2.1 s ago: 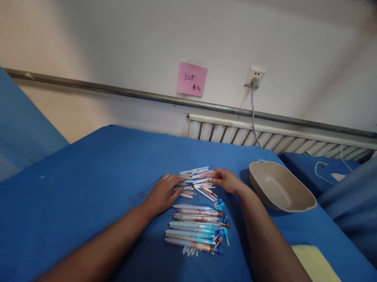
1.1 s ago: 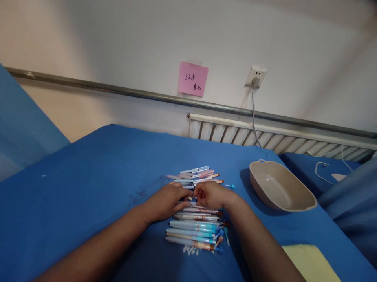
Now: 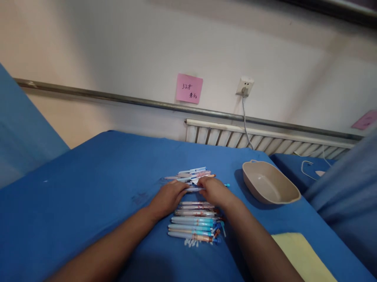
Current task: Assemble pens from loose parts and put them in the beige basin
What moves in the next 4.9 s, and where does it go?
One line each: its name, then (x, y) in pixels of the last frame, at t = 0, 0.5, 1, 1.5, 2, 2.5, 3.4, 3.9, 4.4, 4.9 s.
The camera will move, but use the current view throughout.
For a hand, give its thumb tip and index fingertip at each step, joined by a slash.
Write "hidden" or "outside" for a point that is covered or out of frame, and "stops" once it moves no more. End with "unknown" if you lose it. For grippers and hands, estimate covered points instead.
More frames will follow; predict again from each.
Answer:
white pen with grey grip: (194, 189) (194, 197) (195, 194) (194, 189) (196, 187) hidden hidden hidden hidden hidden
white pen with pink print: (196, 204) (196, 204) (196, 204) (196, 204) (196, 204) (196, 204) (193, 205) (194, 198) stops
left hand: (187, 192)/(191, 190) (189, 196)/(191, 191) (185, 190)/(188, 184) (181, 189)/(184, 188) (177, 188)/(181, 186) (182, 192)/(184, 189) (184, 196)/(187, 194) (187, 198)/(191, 197) (188, 199)/(191, 186) (188, 198)/(193, 188)
right hand: (201, 193)/(198, 188) (198, 196)/(197, 198) (199, 194)/(198, 192) (208, 189)/(207, 187) (211, 187)/(209, 185) (208, 191)/(203, 185) (199, 208)/(198, 204) (201, 199)/(199, 199) stops

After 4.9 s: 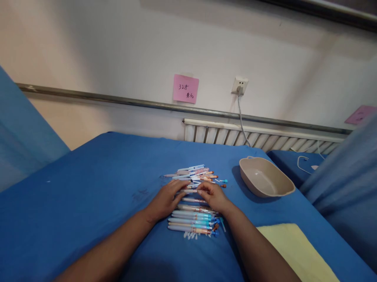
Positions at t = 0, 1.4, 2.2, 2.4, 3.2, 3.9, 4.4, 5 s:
white pen with orange print: (194, 201) (194, 201) (194, 201) (194, 201) (191, 194) (190, 191) stops
left hand: (186, 193)/(190, 184) (183, 188)/(184, 183) (178, 190)/(181, 184) (180, 190)/(183, 185) (186, 194)/(189, 193) (185, 190)/(187, 181) (186, 193)/(189, 180) (181, 187)/(185, 183)
right hand: (199, 192)/(197, 192) (202, 182)/(200, 183) (211, 180)/(210, 181) (209, 182)/(206, 180) (198, 198)/(197, 198) (197, 195)/(194, 194) (198, 193)/(196, 193) (199, 192)/(197, 192)

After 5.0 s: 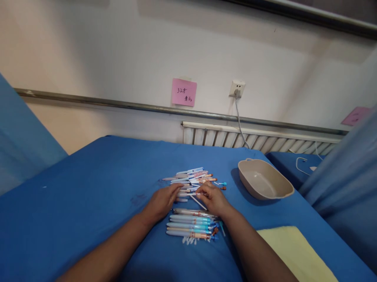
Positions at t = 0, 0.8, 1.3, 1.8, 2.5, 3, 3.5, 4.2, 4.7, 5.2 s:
patterned pen with beige grip: (192, 211) (192, 211) (192, 211) (192, 211) (189, 212) (189, 197) (190, 197) (192, 196) (191, 194) (193, 191)
left hand: (180, 191)/(185, 186) (182, 193)/(184, 186) (174, 188)/(177, 180) (177, 194)/(180, 187) (181, 197)/(186, 193) (183, 194)/(187, 194) (184, 197)/(188, 184) (182, 193)/(186, 185) (181, 192)/(184, 184) (177, 191)/(180, 188)
right hand: (199, 196)/(197, 195) (204, 192)/(202, 189) (204, 193)/(202, 192) (200, 204)/(199, 193) (195, 216)/(195, 212) (195, 199)/(195, 200) (194, 200)/(193, 200) (194, 199)/(193, 199) (196, 197)/(195, 197) (204, 193)/(205, 193)

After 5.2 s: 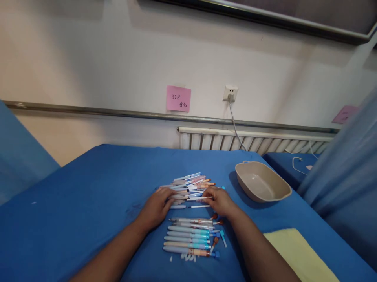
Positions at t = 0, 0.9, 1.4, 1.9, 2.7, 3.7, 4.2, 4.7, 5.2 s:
patterned pen with grey grip: (192, 220) (192, 220) (190, 220) (190, 206) (189, 203) (190, 197) hidden hidden hidden
left hand: (175, 199)/(178, 196) (179, 201)/(180, 201) (179, 200)/(182, 198) (185, 207)/(188, 206) (183, 206)/(189, 198) (174, 195)/(176, 190) (178, 204)/(182, 196) (174, 202)/(178, 194) (175, 198)/(178, 193)
right hand: (203, 200)/(203, 199) (204, 200)/(202, 198) (197, 222)/(195, 220) (196, 206)/(196, 211) (194, 206)/(194, 205) (206, 195)/(206, 196) (198, 202)/(197, 201) (202, 200)/(200, 200) (196, 220)/(191, 218)

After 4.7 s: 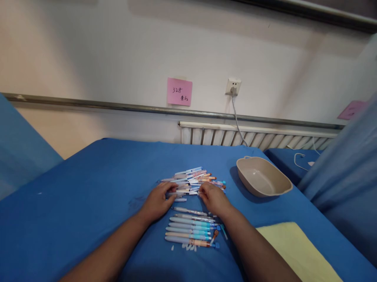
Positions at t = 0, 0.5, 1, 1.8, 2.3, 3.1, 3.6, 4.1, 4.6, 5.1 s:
white patterned pen: (191, 211) (188, 210) (190, 197) (191, 195) (191, 195) (191, 196) (190, 190) hidden hidden hidden
left hand: (175, 195)/(178, 187) (175, 192)/(179, 186) (183, 198)/(186, 195) (183, 198)/(187, 186) (182, 195)/(186, 189) (179, 193)/(184, 188) (181, 193)/(183, 186) (181, 196)/(181, 187) (183, 200)/(187, 191) (182, 199)/(187, 189)
right hand: (202, 194)/(201, 194) (196, 212)/(191, 210) (195, 199)/(194, 198) (195, 198)/(194, 197) (196, 198)/(194, 197) (198, 197)/(196, 197) (200, 186)/(201, 188) (207, 183)/(210, 186) (205, 189)/(203, 187) (203, 197)/(202, 190)

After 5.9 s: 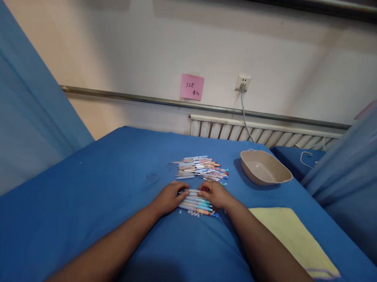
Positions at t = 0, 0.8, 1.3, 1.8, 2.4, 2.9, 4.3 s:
white pen with pale blue grip: (193, 191) (196, 183) (195, 183) (196, 184) (196, 175) hidden hidden
left hand: (188, 193)/(190, 190) (189, 182)/(192, 177) (190, 184)/(192, 175) (190, 182)/(192, 176) (186, 176)/(187, 174) (187, 178)/(186, 173) (188, 189)/(191, 184)
right hand: (199, 194)/(199, 193) (200, 187)/(199, 187) (199, 187)/(199, 187) (200, 186)/(200, 187) (208, 173)/(208, 174) (214, 171)/(216, 175) (201, 186)/(198, 187)

